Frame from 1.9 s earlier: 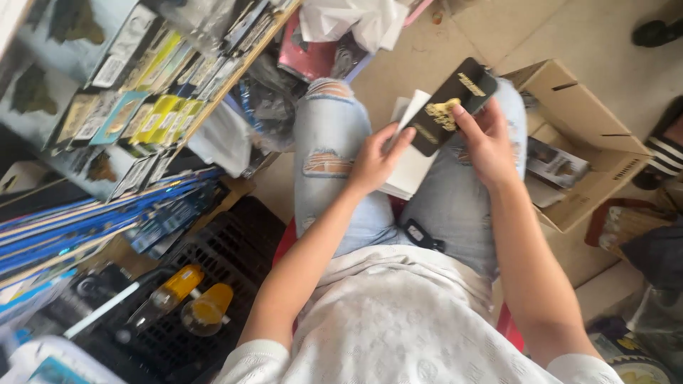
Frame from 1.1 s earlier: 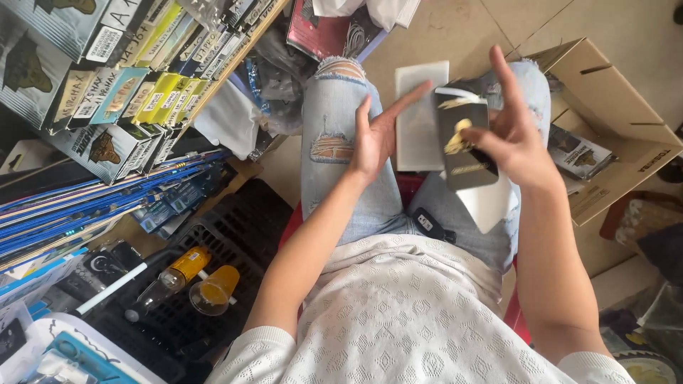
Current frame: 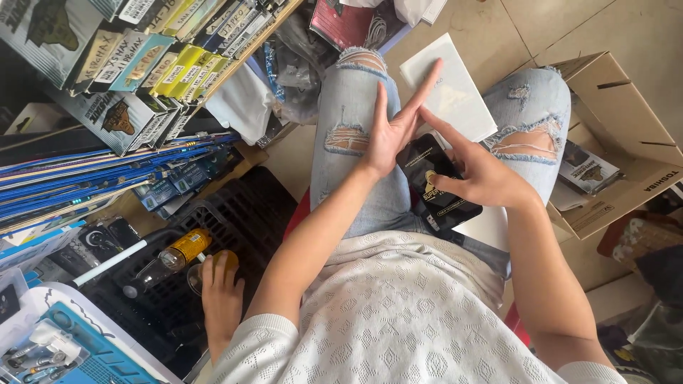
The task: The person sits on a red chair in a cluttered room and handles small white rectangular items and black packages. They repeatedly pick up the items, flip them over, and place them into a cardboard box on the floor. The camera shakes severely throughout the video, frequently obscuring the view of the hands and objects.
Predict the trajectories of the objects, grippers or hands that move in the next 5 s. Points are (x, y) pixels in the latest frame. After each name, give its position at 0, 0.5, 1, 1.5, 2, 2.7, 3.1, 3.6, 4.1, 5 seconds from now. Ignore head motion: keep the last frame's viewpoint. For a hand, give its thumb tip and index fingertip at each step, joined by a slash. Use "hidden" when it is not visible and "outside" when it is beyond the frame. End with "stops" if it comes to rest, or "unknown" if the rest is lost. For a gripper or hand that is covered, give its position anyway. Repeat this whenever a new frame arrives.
black screen protector with gold logo: (438, 183) (437, 183) (512, 99) (506, 94) (527, 86) (520, 87) (512, 92) (445, 134) hidden hidden
white paper sleeve: (482, 226) (484, 225) (481, 179) (462, 149) (453, 145) (455, 143) (454, 146) (458, 139) (504, 127) (612, 193)
small stack of white sleeves: (448, 92) (445, 90) (449, 117) (449, 136) (447, 125) (446, 123) (444, 126) (442, 110) (444, 127) (443, 122)
left hand: (384, 85)/(437, 63) (387, 84)/(440, 64) (429, 98)/(462, 105) (454, 130)/(438, 159) (453, 126)/(422, 145) (452, 125)/(434, 143) (451, 127)/(436, 145) (446, 115)/(438, 134) (453, 116)/(458, 118) (436, 107)/(449, 107)
right hand: (431, 181)/(420, 111) (432, 179)/(416, 115) (510, 99)/(580, 37) (507, 97)/(542, 63) (530, 86)/(545, 72) (521, 93)/(533, 77) (510, 94)/(560, 55) (464, 114)/(478, 90) (509, 102)/(524, 80) (618, 204)/(637, 198)

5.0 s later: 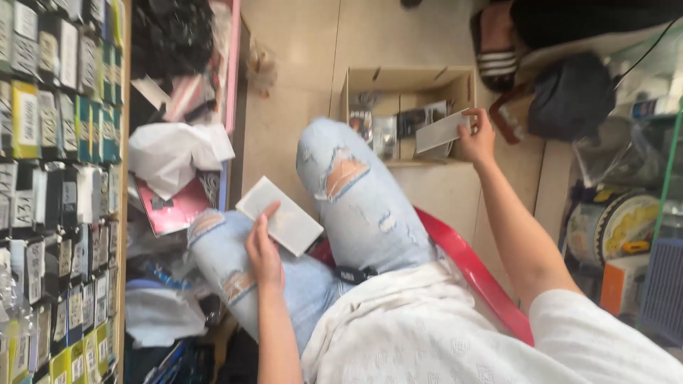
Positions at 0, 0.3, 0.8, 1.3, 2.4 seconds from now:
white paper sleeve: (443, 131) (441, 144) (430, 148) (425, 152) (425, 152)
left hand: (263, 216)/(276, 203) (264, 215)/(277, 201) (263, 215)/(277, 200) (269, 215)/(275, 198) (271, 213)/(258, 197)
right hand: (462, 126)/(466, 114) (455, 146)/(452, 141) (441, 152)/(443, 145) (414, 118)/(416, 110) (283, 168)/(277, 157)

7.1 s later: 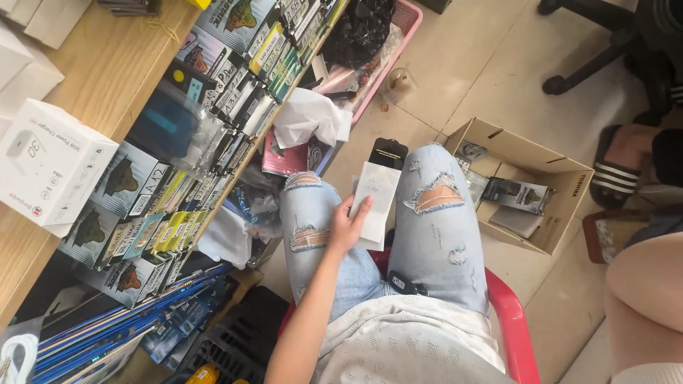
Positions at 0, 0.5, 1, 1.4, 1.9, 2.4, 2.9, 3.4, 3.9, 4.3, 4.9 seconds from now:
black screen protector with gold logo: (382, 176) (382, 177) (382, 176) (375, 173) (376, 171) (392, 182) (447, 146) (397, 177) (388, 171) stops
left hand: (376, 194)/(373, 210) (371, 202)/(375, 197) (371, 201)/(375, 199) (364, 196)/(372, 191) (366, 197)/(373, 192) (379, 206)/(385, 210) (370, 200)/(377, 199) (374, 204)/(380, 209) (367, 199)/(375, 201) stops

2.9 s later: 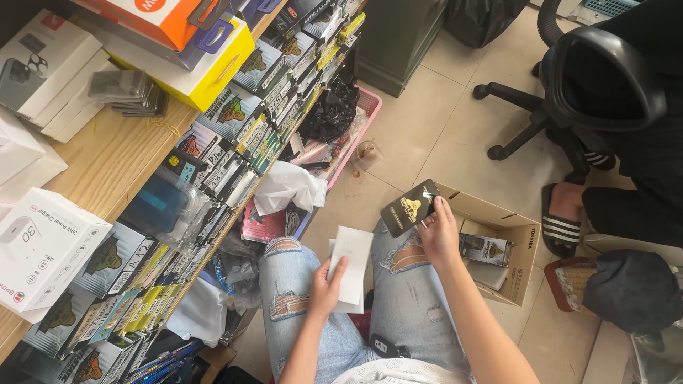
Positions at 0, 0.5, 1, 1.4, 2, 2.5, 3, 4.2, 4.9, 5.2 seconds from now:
black screen protector with gold logo: (411, 208) (369, 238) (361, 233) (362, 232) (360, 230) (368, 237) (358, 231) (345, 225) (362, 233) (361, 232)
left hand: (346, 261)/(352, 260) (350, 265)/(356, 269) (343, 261)/(350, 262) (345, 262)/(352, 262) (343, 261)/(351, 257) (348, 264)/(352, 274) (341, 261)/(348, 256) (333, 254)/(341, 261) (349, 256)/(351, 272) (344, 258)/(350, 272)
right hand: (434, 200)/(428, 199) (389, 218)/(384, 207) (361, 249)/(347, 228) (358, 254)/(339, 245) (354, 262)/(337, 245) (376, 228)/(372, 202) (353, 265)/(335, 252) (351, 266)/(338, 264) (363, 240)/(356, 211) (349, 271)/(333, 253)

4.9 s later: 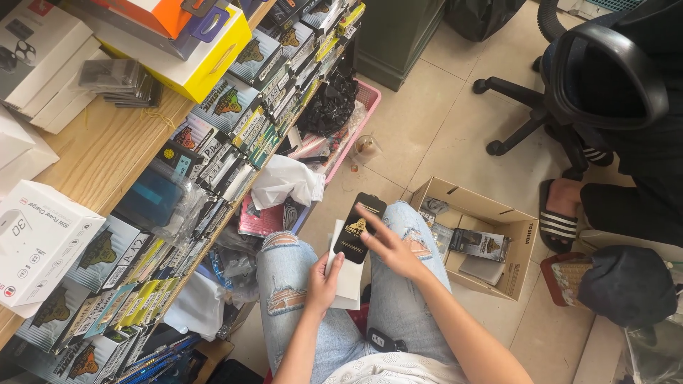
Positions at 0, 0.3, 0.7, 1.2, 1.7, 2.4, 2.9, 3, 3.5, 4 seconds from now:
small stack of white sleeves: (345, 270) (343, 268) (349, 272) (344, 269) (348, 271) (339, 266) (331, 263) (332, 264) (341, 266) (343, 273)
black screen protector with gold logo: (360, 227) (359, 226) (366, 233) (359, 228) (364, 234) (355, 224) (342, 218) (341, 218) (352, 221) (351, 236)
left hand: (346, 250)/(349, 267) (342, 253)/(347, 266) (348, 255)/(350, 272) (341, 252)/(347, 266) (345, 255)/(349, 268) (338, 250)/(344, 262) (327, 247)/(336, 256) (327, 248)/(336, 258) (338, 250)/(343, 263) (332, 251)/(343, 256)
right hand: (361, 235)/(354, 205) (346, 266)/(330, 248) (372, 223)/(373, 195) (346, 269)/(330, 246) (367, 226)/(365, 204) (355, 239)/(345, 219) (348, 260)/(332, 251) (348, 259)/(333, 256) (367, 227)/(365, 208) (358, 240)/(350, 232)

